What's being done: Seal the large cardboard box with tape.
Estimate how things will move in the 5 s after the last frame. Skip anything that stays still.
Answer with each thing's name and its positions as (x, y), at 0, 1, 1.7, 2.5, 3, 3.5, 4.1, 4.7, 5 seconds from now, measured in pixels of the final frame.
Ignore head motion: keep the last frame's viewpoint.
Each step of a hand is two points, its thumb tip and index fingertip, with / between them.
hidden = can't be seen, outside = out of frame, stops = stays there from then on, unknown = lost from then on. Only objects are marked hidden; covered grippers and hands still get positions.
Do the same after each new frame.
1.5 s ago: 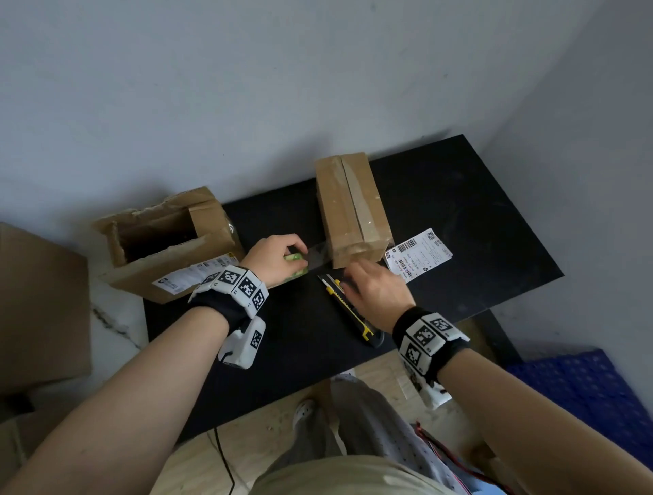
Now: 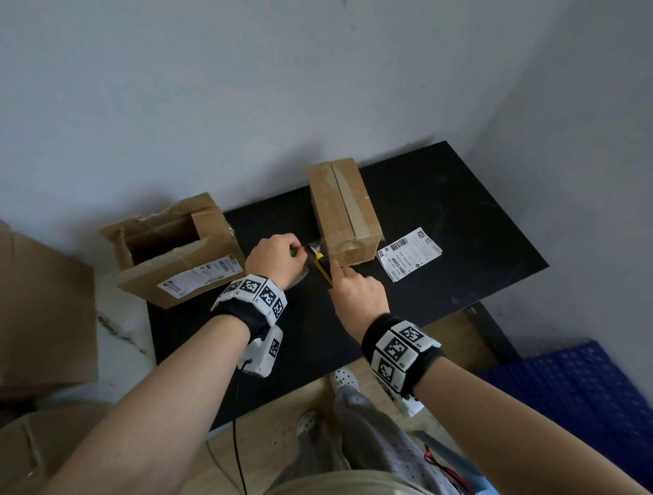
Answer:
clear tape roll with green core: (294, 268) (296, 268) (299, 273) (288, 289) (280, 294) (280, 306) (291, 299) stops
yellow and black utility knife: (325, 272) (346, 301) (343, 297) (353, 308) stops
left hand: (303, 246)/(302, 249) (306, 251)/(303, 254) (310, 261)/(307, 262) (303, 286)/(295, 284) (304, 308)/(312, 283) (315, 296)/(318, 276) (336, 264)/(330, 235) (326, 259)/(327, 223) (329, 258)/(336, 233)
right hand: (336, 292)/(334, 256) (345, 313)/(345, 292) (348, 302)/(346, 282) (354, 269)/(337, 236) (356, 268)/(337, 232) (372, 271)/(347, 233) (396, 263)/(390, 227) (407, 251)/(387, 222) (387, 244)/(376, 230)

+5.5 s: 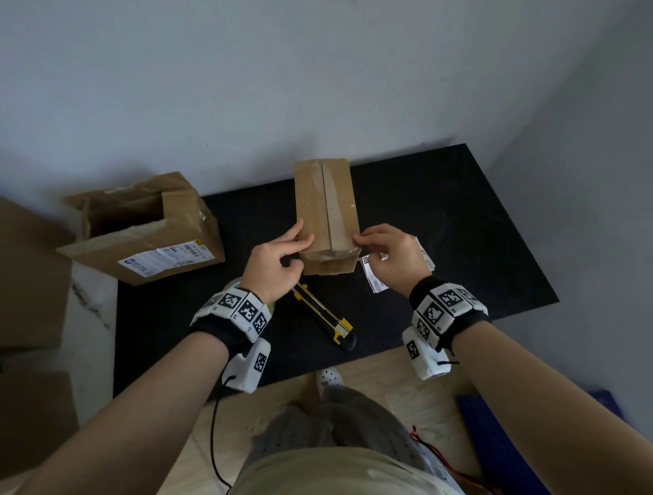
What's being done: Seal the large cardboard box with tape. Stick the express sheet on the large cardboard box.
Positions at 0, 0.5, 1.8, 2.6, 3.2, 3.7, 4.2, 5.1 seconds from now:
taped brown cardboard box: (328, 215) (327, 213) (327, 212) (309, 210) (301, 210) (318, 210) stops
left hand: (297, 258)/(311, 236) (309, 257)/(311, 236) (307, 254)/(315, 234) (318, 227)/(287, 252) (288, 228)/(274, 207) (300, 240)/(286, 218) (304, 238)/(302, 208) (377, 274)/(376, 261)
right hand: (369, 250)/(355, 238) (351, 255)/(355, 244) (338, 262)/(333, 226) (336, 232)/(330, 213) (339, 242)/(335, 227) (332, 222)/(351, 213) (369, 235)/(372, 226) (417, 287)/(404, 261)

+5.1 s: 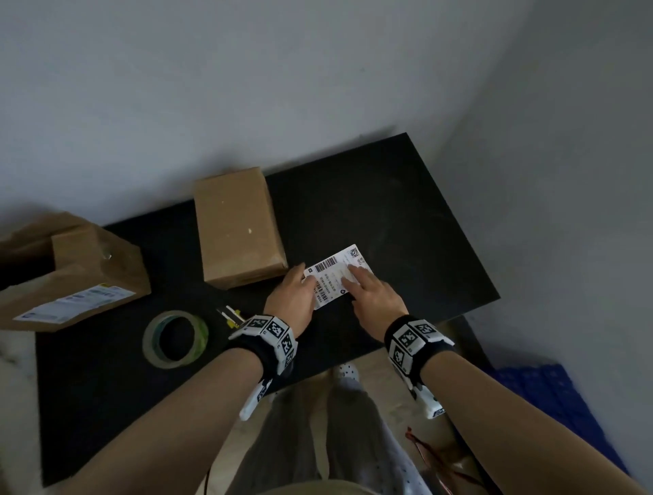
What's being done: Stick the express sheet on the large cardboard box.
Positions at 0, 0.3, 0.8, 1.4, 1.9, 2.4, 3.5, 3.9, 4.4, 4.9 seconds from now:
printed express label: (336, 276) (345, 283) (349, 290) (324, 254) (259, 217) (295, 262) (399, 243) (395, 244) (308, 220) (227, 218)
white label backing paper: hidden hidden hidden hidden hidden hidden (333, 291) (349, 273) (329, 265) (329, 265)
left hand: (312, 292)/(313, 275) (317, 293)/(319, 268) (322, 292)/(325, 282) (292, 246)/(290, 236) (262, 228)/(266, 226) (267, 220)/(280, 228) (296, 293)/(300, 292) (313, 276)/(308, 270) (319, 235)/(304, 220) (204, 223)/(207, 199)
right hand: (355, 300)/(342, 273) (362, 304)/(349, 281) (364, 313)/(356, 295) (334, 232)/(330, 225) (261, 237)/(260, 227) (274, 236)/(275, 230) (423, 216)/(420, 214) (414, 219)/(411, 219) (313, 200)/(306, 204) (258, 223)/(264, 212)

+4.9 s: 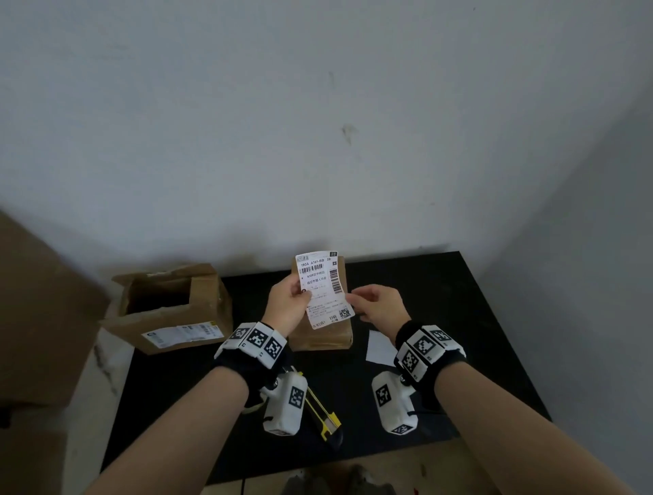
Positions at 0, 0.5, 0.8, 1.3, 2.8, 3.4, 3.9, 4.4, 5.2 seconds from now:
left hand: (310, 289)/(315, 272) (309, 313)/(290, 287) (308, 310)/(290, 287) (306, 315)/(292, 290) (315, 329)/(318, 306) (311, 292)/(312, 268) (315, 295)/(311, 262) (314, 297)/(310, 262) (300, 337)/(312, 308)
right hand: (347, 297)/(350, 290) (336, 309)/(340, 303) (329, 313)/(336, 305) (330, 312)/(337, 302) (328, 337)/(331, 308) (326, 290)/(331, 269) (312, 284)/(314, 263) (318, 300)/(317, 278) (315, 340)/(312, 313)

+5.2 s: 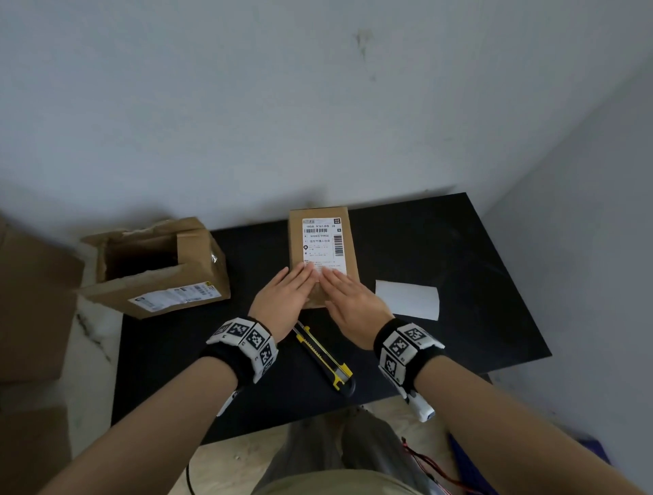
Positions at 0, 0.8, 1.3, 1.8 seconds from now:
left hand: (308, 295)/(319, 263) (321, 278)/(311, 220) (321, 278)/(311, 223) (321, 274)/(318, 257)
right hand: (326, 298)/(320, 269) (325, 255)/(324, 230) (328, 232)/(331, 206) (338, 270)/(338, 242)

